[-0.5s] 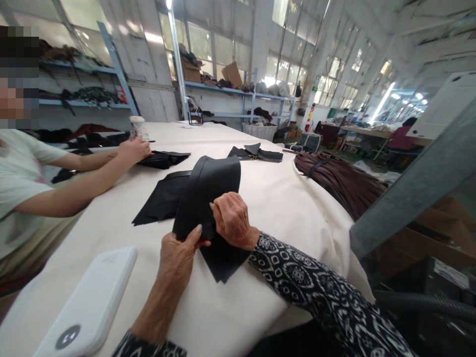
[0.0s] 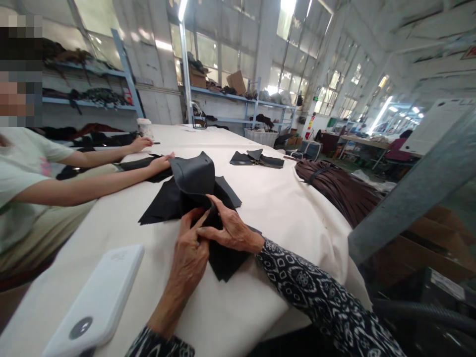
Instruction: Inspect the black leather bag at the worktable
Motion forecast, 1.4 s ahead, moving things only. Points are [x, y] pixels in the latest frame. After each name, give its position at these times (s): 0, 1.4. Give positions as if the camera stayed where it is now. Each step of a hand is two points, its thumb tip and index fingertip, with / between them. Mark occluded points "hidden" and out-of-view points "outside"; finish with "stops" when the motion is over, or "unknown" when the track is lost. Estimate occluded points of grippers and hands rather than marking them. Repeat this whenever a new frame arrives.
black leather bag with gold zipper: [207, 206] [210, 217]
left hand: [209, 227]/[211, 211] [194, 219]/[193, 234]
right hand: [198, 232]/[205, 195] [229, 200]/[221, 184]

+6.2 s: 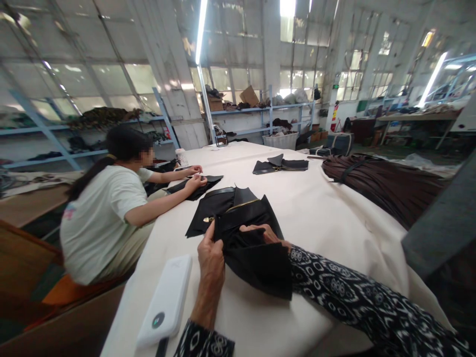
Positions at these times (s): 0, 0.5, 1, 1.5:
black leather bag with gold zipper: hidden [249, 232] [242, 226] [236, 224]

